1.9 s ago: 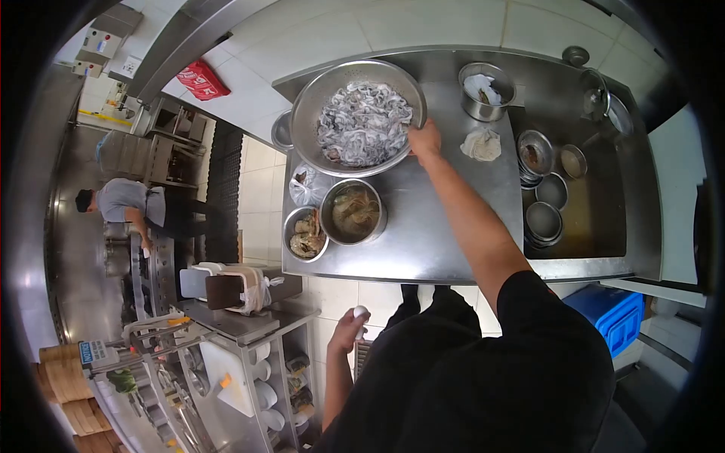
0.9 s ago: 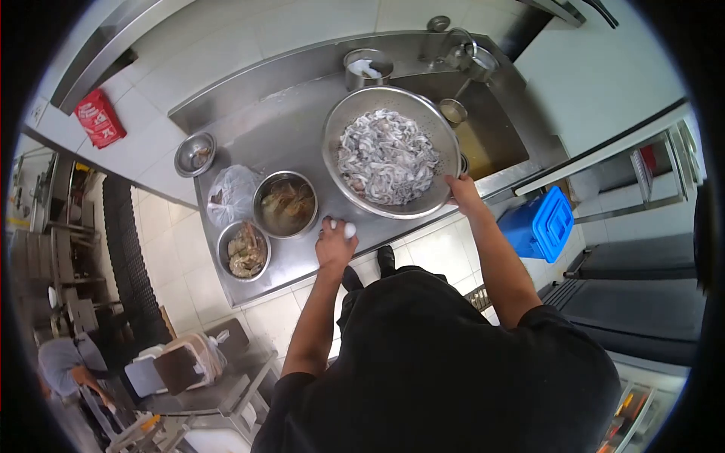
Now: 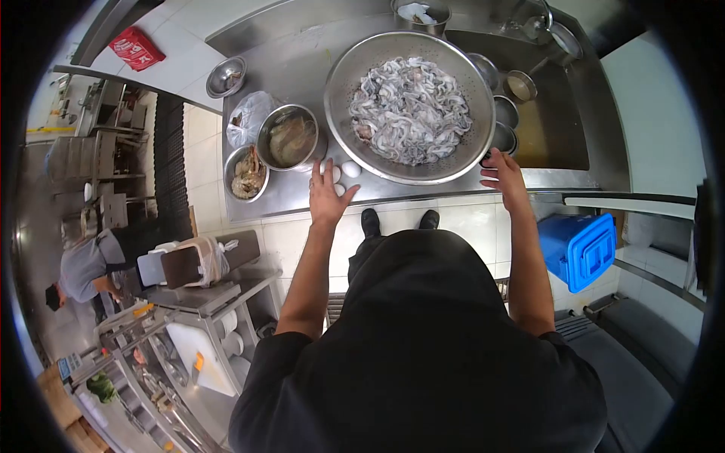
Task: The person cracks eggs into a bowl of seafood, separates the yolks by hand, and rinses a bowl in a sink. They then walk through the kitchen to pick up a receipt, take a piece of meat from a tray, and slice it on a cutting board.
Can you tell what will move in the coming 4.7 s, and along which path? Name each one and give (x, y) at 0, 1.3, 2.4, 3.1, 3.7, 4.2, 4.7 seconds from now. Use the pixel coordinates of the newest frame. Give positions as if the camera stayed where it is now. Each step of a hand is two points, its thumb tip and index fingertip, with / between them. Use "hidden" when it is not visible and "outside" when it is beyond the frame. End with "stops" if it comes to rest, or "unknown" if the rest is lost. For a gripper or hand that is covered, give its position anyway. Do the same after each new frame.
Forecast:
perforated steel colander: (410, 108) (410, 106) (561, 157) (550, 185) stops
large steel basin: hidden hidden (410, 108) (410, 114) (491, 93) (612, 103) (602, 99)
pile of raw squid: (410, 110) (410, 109) (552, 161) (547, 189) stops
left hand: (357, 189)/(329, 161) (330, 115)/(334, 121) (510, 122)/(507, 130) (364, 98)/(337, 86) (466, 58)/(461, 50) (590, 106)/(592, 108) (585, 103)/(589, 108)
right hand: (495, 148)/(487, 158) (489, 107)/(486, 115) (610, 197)/(609, 193) (589, 228)/(588, 224) stops

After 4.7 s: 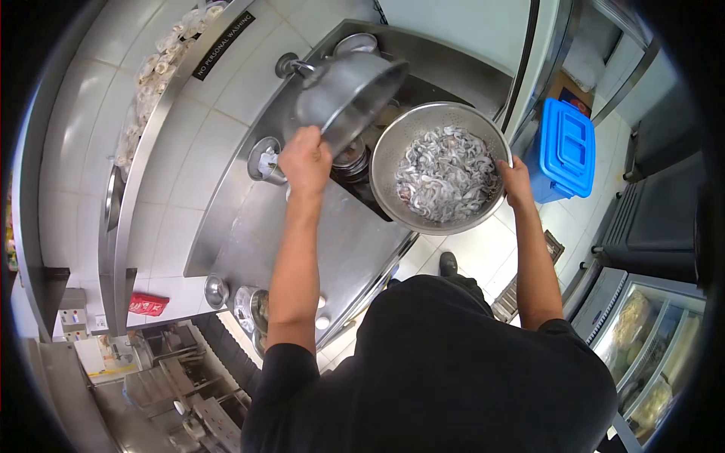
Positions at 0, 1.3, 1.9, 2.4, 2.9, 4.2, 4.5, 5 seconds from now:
perforated steel colander: (441, 168) (447, 173) (453, 170) (434, 165) (345, 150) (440, 115) (415, 122) (397, 124)
large steel basin: (349, 100) (309, 199) (315, 219) stops
pile of raw squid: (446, 173) (448, 176) (457, 176) (448, 168) (350, 182) (318, 217) stops
left hand: (325, 141)/(326, 144) (284, 237)/(275, 232) (366, 239)/(381, 244) (371, 241)/(375, 226) (343, 243)/(346, 236) (341, 223)/(336, 212) (321, 238)/(308, 229) (318, 337)/(306, 337)
right hand: (500, 162)/(497, 158) (500, 176)/(498, 169) (498, 183)/(497, 169) (455, 185)/(454, 172) (265, 204)/(272, 198) (448, 94)/(453, 92) (430, 101)/(433, 101) (412, 118)/(414, 110)

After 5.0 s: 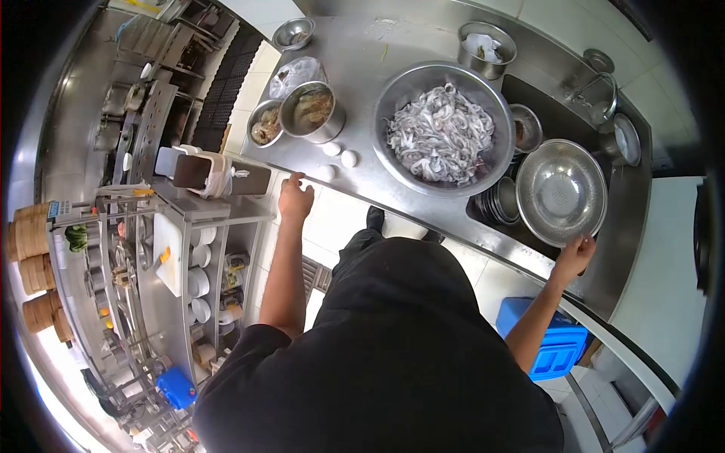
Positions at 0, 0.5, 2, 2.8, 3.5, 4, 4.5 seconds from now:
white egg: (349, 159) (348, 156) (470, 146) (435, 142) stops
left hand: (311, 188)/(304, 174) (330, 180)/(330, 164) (456, 148)/(468, 120) (431, 142)/(438, 127) (429, 136)/(433, 127) stops
right hand: (577, 234)/(584, 233) (334, 177)/(343, 157) (496, 139)/(483, 140) (436, 139)/(438, 127) stops

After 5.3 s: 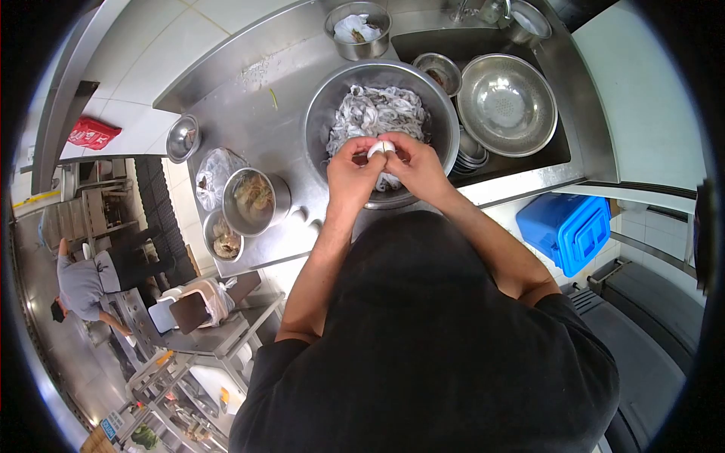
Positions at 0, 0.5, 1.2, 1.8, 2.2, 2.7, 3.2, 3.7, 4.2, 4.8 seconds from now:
white egg: (381, 148) (380, 148) (374, 146) (363, 139) (361, 135) (356, 142) (360, 132) (360, 120) (328, 119) (317, 85)
egg yolk: hidden hidden (388, 151) (381, 149) (382, 143) (382, 140) (378, 133) (377, 131) (393, 118) (390, 110)
left hand: (381, 151)/(376, 143) (378, 151)/(374, 143) (380, 150)/(374, 138) (359, 137)/(358, 130) (360, 137)/(355, 122) (348, 130)/(347, 129) (368, 133)/(357, 126) (358, 121)/(353, 115) (325, 120)/(318, 116) (315, 81)/(314, 85)
right hand: (384, 155)/(381, 140) (385, 154)/(380, 139) (390, 142)/(375, 137) (382, 133)/(367, 135) (380, 128)/(368, 131) (380, 122)/(368, 127) (381, 113)/(366, 116) (381, 112)/(365, 114) (392, 98)/(382, 103) (395, 88)/(380, 96)

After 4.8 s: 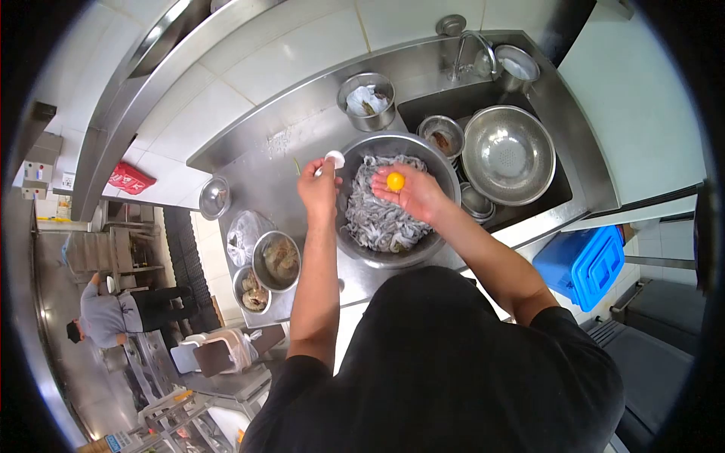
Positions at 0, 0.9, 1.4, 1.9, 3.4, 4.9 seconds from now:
white egg: (333, 161) (342, 111) hidden hidden hidden hidden
egg yolk: (395, 181) (400, 175) (393, 197) (399, 201) (390, 209) (334, 207)
small steel bowl: hidden hidden hidden hidden (213, 185) (328, 195)
small steel bowl with food scraps: (214, 197) (214, 197) (214, 197) (219, 194) hidden (234, 189)
left hand: (331, 158)/(331, 161) (336, 120)/(324, 117) (215, 210)/(207, 216) (210, 206)/(207, 210) (215, 201)/(213, 197) (321, 214)/(318, 207)
right hand: (397, 162)/(386, 169) (399, 163)/(389, 168) (396, 179)/(387, 187) (402, 185)/(394, 191) (392, 192)/(383, 199) (338, 167)/(328, 173)

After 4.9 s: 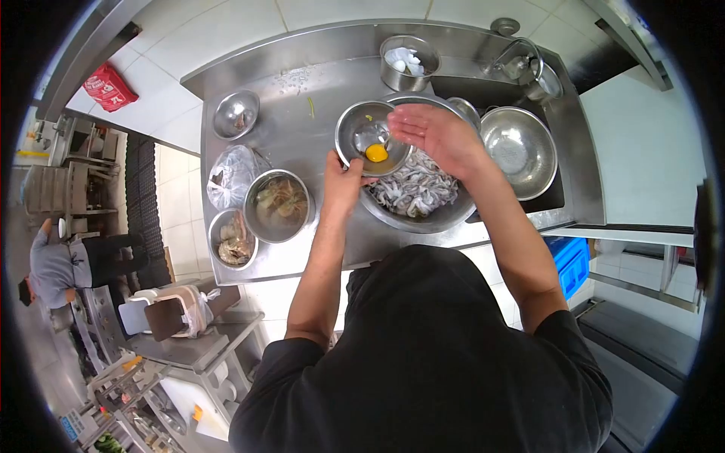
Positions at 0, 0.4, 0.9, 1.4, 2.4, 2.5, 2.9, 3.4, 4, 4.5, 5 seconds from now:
white egg: hidden hidden hidden hidden (320, 231) (319, 232) (348, 211) (359, 206) (407, 188) (324, 185) (329, 210)
white egg: (336, 248) (336, 248) (336, 248) (336, 248) (349, 241) (368, 222) (416, 165) (392, 174) (430, 186) (349, 239) hidden
egg yolk: (376, 153) (364, 143) (331, 130) (325, 130) stops
small steel bowl: (373, 138) (362, 130) (324, 121) (320, 126) stops
left hand: (359, 157)/(353, 150) (347, 149)/(343, 140) (323, 135)/(318, 137) (322, 155)/(314, 153) (326, 244)/(310, 226) (329, 241)/(309, 226) (362, 215)/(343, 202) (374, 208)/(356, 196) (418, 199)/(408, 176) (338, 184)/(324, 173) (330, 214)/(325, 199)
right hand: (422, 108)/(400, 111) (494, 93)/(460, 90) (426, 163)/(419, 153) (433, 177)/(419, 148) (354, 249)/(346, 233) (363, 233)/(360, 212) (414, 176)/(416, 152) (394, 182)/(389, 164) (419, 190)/(411, 182) (364, 249)/(355, 238) (351, 235)/(345, 225)

